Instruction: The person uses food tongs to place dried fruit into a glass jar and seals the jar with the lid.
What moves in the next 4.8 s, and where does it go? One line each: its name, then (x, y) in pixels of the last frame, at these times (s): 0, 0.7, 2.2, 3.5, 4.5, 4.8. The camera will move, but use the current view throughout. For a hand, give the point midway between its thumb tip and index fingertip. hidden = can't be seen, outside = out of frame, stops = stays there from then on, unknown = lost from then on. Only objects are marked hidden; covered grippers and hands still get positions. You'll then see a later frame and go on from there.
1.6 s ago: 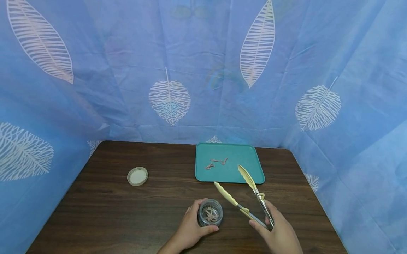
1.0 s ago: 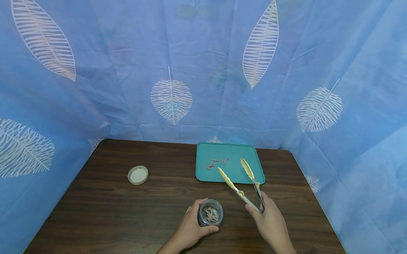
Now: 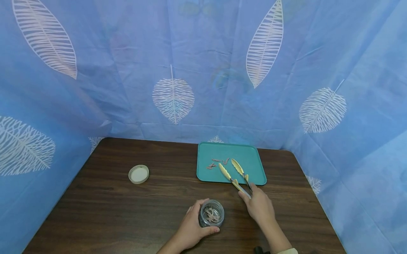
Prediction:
yellow-tipped metal tongs: (242, 181) (239, 178) (243, 182) (244, 204) (248, 228) (248, 231)
pink dried fruit strip: (226, 162) (226, 162) (225, 161) (217, 175) (213, 198) (213, 204)
right hand: (250, 188) (248, 183) (252, 191) (253, 212) (260, 237) (260, 240)

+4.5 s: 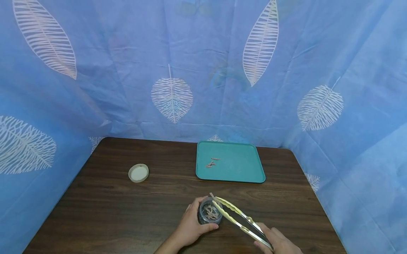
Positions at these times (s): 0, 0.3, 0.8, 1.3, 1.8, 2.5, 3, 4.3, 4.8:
yellow-tipped metal tongs: (247, 225) (247, 228) (251, 215) (251, 201) (252, 192) (244, 180) (238, 171) (240, 170) (246, 174)
right hand: (258, 233) (258, 236) (264, 224) (262, 208) (260, 197) (253, 183) (249, 175) (251, 173) (258, 178)

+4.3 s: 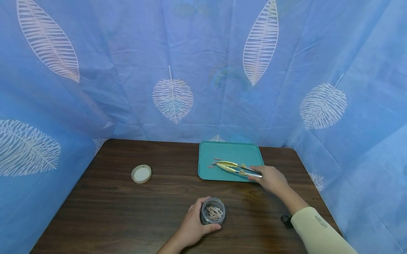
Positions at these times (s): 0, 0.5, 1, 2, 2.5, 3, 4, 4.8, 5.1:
yellow-tipped metal tongs: (242, 170) (248, 174) (252, 184) (253, 205) (254, 199) (251, 184) (246, 165) (241, 166) (241, 167)
pink dried fruit strip: (215, 164) (216, 166) (217, 177) (216, 206) hidden hidden hidden hidden hidden
right hand: (253, 173) (260, 178) (264, 187) (267, 206) (266, 200) (263, 187) (256, 168) (250, 170) (250, 171)

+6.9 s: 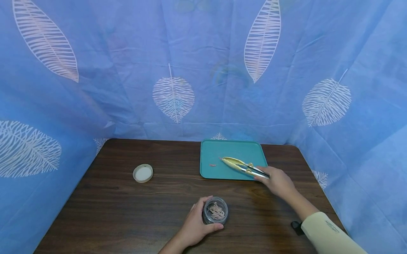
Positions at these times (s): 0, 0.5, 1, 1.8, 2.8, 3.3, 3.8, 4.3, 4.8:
yellow-tipped metal tongs: (249, 169) (253, 174) (258, 184) (257, 203) (255, 204) (252, 191) (248, 176) (242, 170) (237, 173)
pink dried fruit strip: (222, 159) (224, 164) (226, 171) (218, 194) hidden hidden hidden hidden hidden
right hand: (260, 173) (264, 179) (271, 190) (269, 206) (266, 206) (263, 194) (257, 180) (251, 173) (246, 176)

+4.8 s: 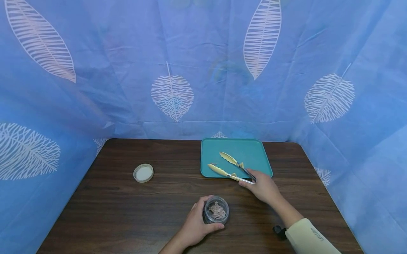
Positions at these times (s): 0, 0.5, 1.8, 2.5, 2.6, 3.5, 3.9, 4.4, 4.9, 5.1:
yellow-tipped metal tongs: (238, 171) (236, 173) (238, 172) (243, 176) (243, 177) (249, 190) (256, 202) (257, 212) stops
pink dried fruit strip: (214, 164) (214, 164) (215, 161) (216, 163) (215, 164) (217, 177) (218, 192) (218, 206) hidden hidden
right hand: (248, 175) (245, 177) (249, 177) (254, 180) (254, 181) (260, 195) (267, 205) (267, 214) stops

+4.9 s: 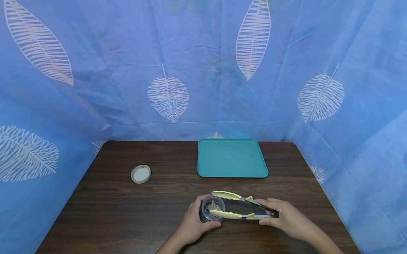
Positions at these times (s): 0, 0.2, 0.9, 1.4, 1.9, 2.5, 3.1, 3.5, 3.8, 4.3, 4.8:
yellow-tipped metal tongs: (250, 208) (251, 206) (274, 190) (292, 196) (293, 201) stops
right hand: (260, 210) (262, 208) (282, 195) (302, 201) (305, 207) (303, 209) (300, 200) (283, 194) (265, 194) (239, 199) (222, 208)

